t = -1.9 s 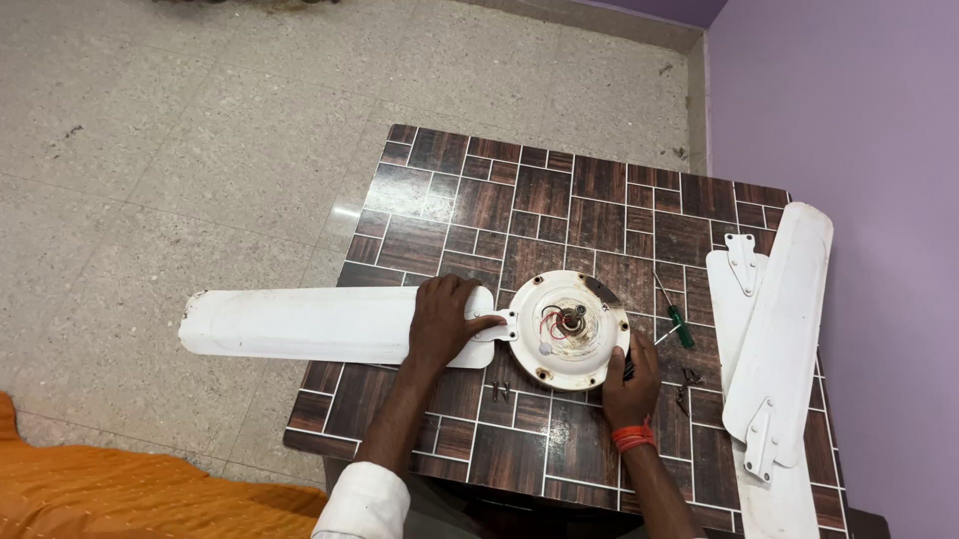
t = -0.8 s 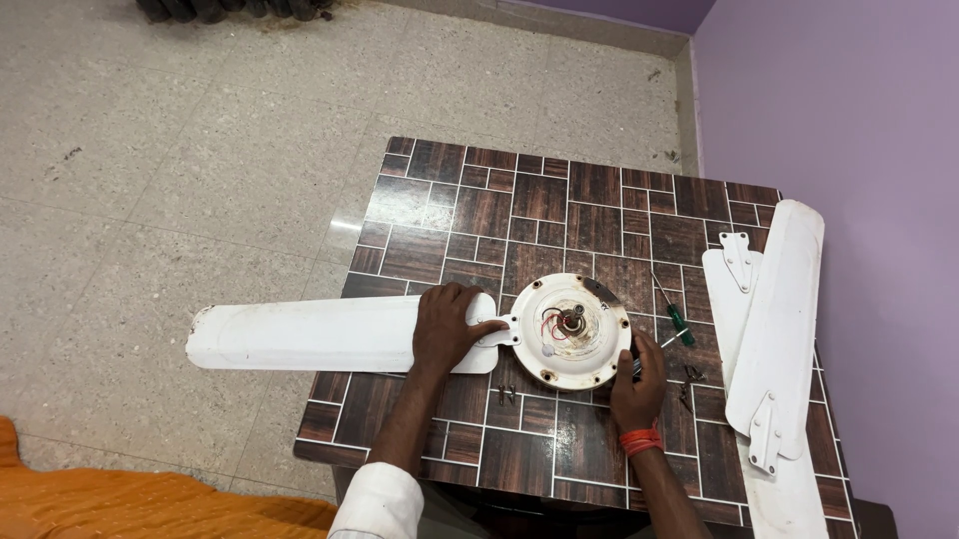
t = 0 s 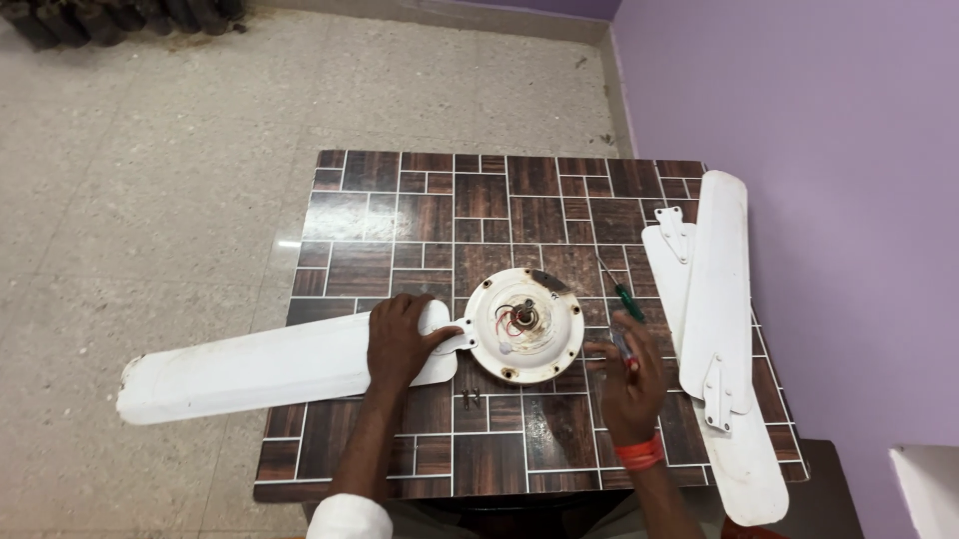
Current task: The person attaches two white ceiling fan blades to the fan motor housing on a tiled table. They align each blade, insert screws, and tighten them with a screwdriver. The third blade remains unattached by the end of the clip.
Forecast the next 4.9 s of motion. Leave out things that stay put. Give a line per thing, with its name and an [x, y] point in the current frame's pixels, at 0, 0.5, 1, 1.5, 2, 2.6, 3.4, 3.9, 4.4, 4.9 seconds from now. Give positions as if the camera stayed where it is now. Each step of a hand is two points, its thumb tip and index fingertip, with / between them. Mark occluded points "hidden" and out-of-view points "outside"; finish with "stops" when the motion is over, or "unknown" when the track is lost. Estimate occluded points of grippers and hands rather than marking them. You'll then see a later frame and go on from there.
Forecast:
red-capped tester screwdriver: [623, 347] [604, 284] [588, 292] [576, 282] stops
small dark screw: [477, 398] [477, 398] [477, 398] [477, 398] [477, 398] [480, 400] [483, 403] [470, 314] [461, 317] [466, 324]
right hand: [611, 352]/[618, 323] [592, 290]/[600, 290] [578, 302]/[588, 283] [588, 316]/[598, 301] [515, 408]/[515, 396] [483, 422]/[477, 410] [495, 422]/[489, 412] [483, 323]/[476, 313] [465, 311]/[464, 312] [473, 319]/[468, 320]

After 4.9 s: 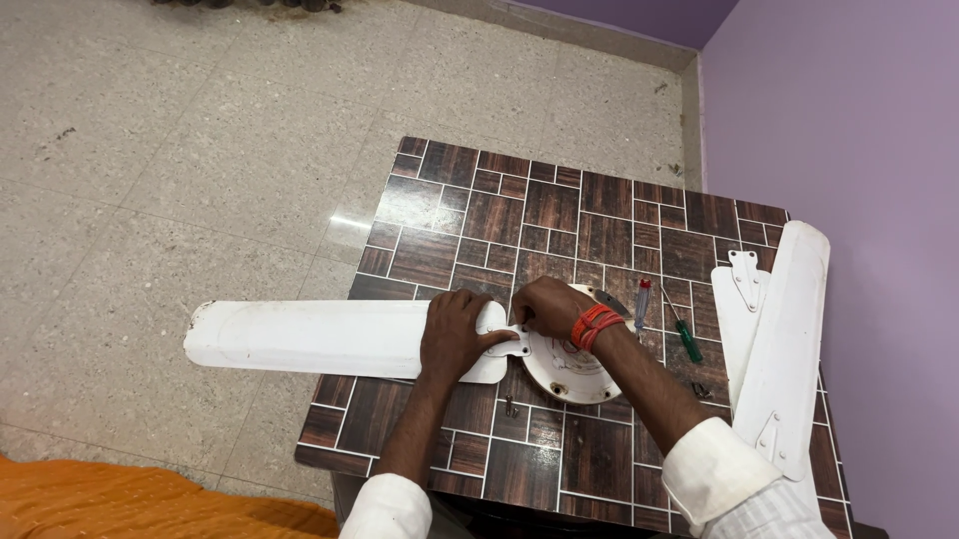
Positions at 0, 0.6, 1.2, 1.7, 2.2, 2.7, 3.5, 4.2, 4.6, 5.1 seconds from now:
small dark screw: [511, 406] [511, 406] [511, 406] [511, 406] [511, 406] [511, 406] [514, 407] [525, 350] stops
right hand: [530, 323]/[525, 324] [525, 332]/[526, 327] [523, 331]/[520, 326] [522, 333]/[527, 326] [524, 332]/[531, 327] [525, 292]/[524, 291] [515, 427]/[517, 420] [529, 357]/[528, 351] stops

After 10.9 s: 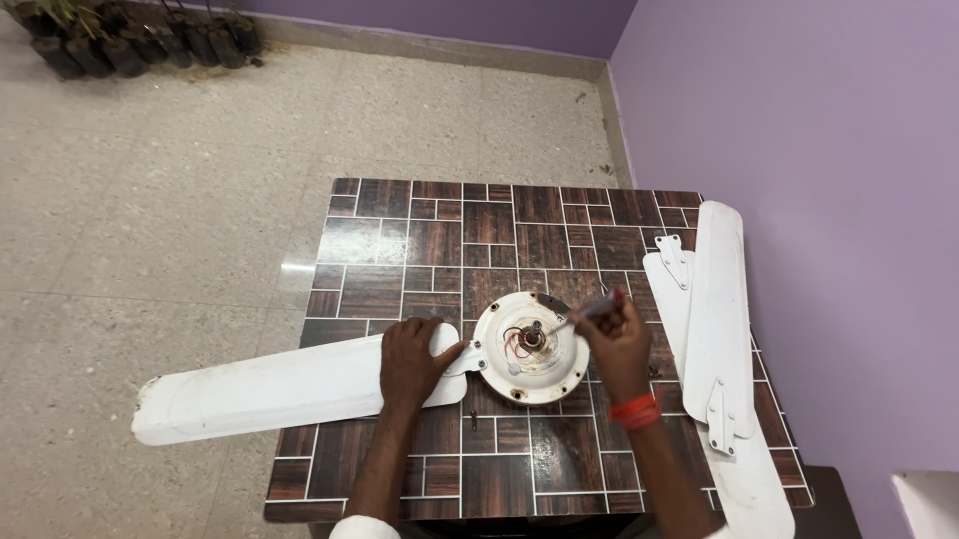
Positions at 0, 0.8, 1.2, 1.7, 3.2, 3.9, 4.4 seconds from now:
white fan blade: [303, 385] [313, 396] [313, 396] [313, 396] [316, 386] [284, 389] [285, 392]
red-capped tester screwdriver: [593, 310] [523, 373] [472, 394] [430, 403] [484, 306] [486, 318] [485, 322]
left hand: [466, 346]/[439, 320] [490, 378]/[476, 349] [473, 410]/[471, 392] [423, 410]/[418, 396] [415, 389]/[393, 382] [420, 400]/[398, 385] [420, 401]/[397, 385]
right hand: [577, 316]/[590, 303] [523, 383]/[528, 363] [483, 417]/[483, 399] [467, 441]/[472, 426] [478, 312]/[478, 274] [489, 328]/[482, 289] [486, 329]/[481, 295]

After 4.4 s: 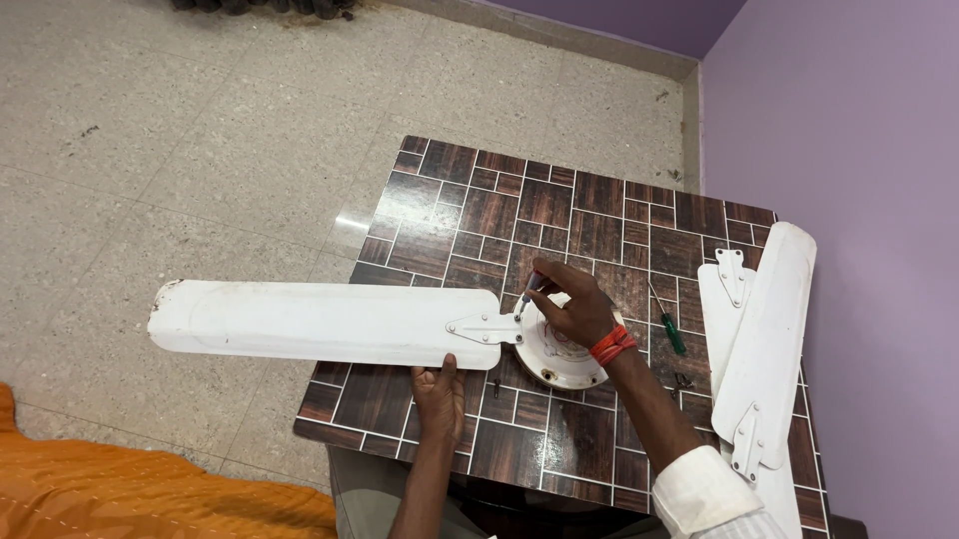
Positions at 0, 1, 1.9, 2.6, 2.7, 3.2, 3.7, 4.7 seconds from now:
red-capped tester screwdriver: [529, 289] [533, 293] [531, 294] [530, 292] [530, 292] [529, 292] [565, 277] [529, 326]
right hand: [529, 297]/[529, 262] [528, 296]/[528, 267] [525, 296]/[526, 266] [526, 296]/[525, 261] [522, 297]/[524, 264] [521, 297]/[523, 266] [554, 282]/[569, 249] [533, 337]/[527, 314]

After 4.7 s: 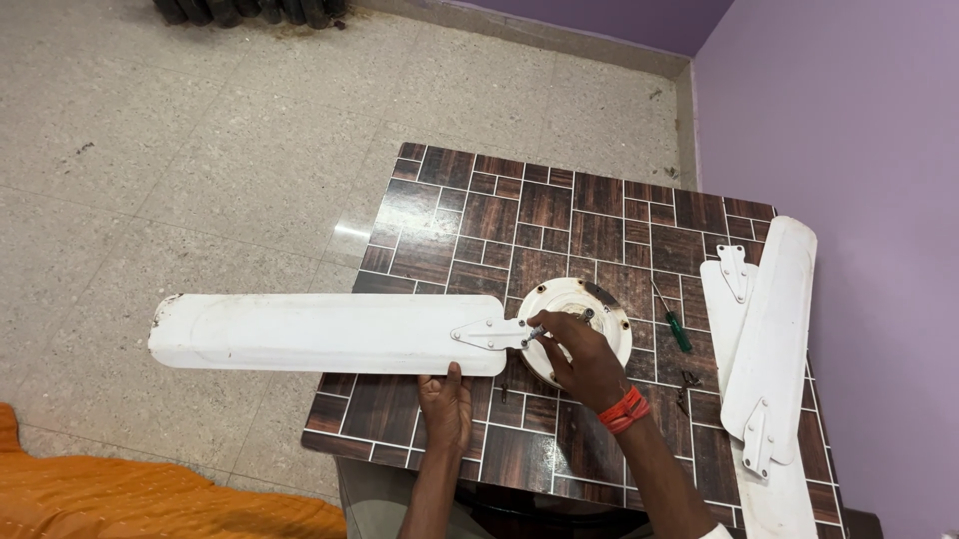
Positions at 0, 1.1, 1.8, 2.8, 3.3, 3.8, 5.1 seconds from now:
right hand: [541, 342]/[535, 319] [543, 340]/[538, 316] [549, 333]/[547, 301] [532, 335]/[531, 317] [539, 332]/[541, 312] [540, 334]/[547, 310] [535, 337]/[534, 318]

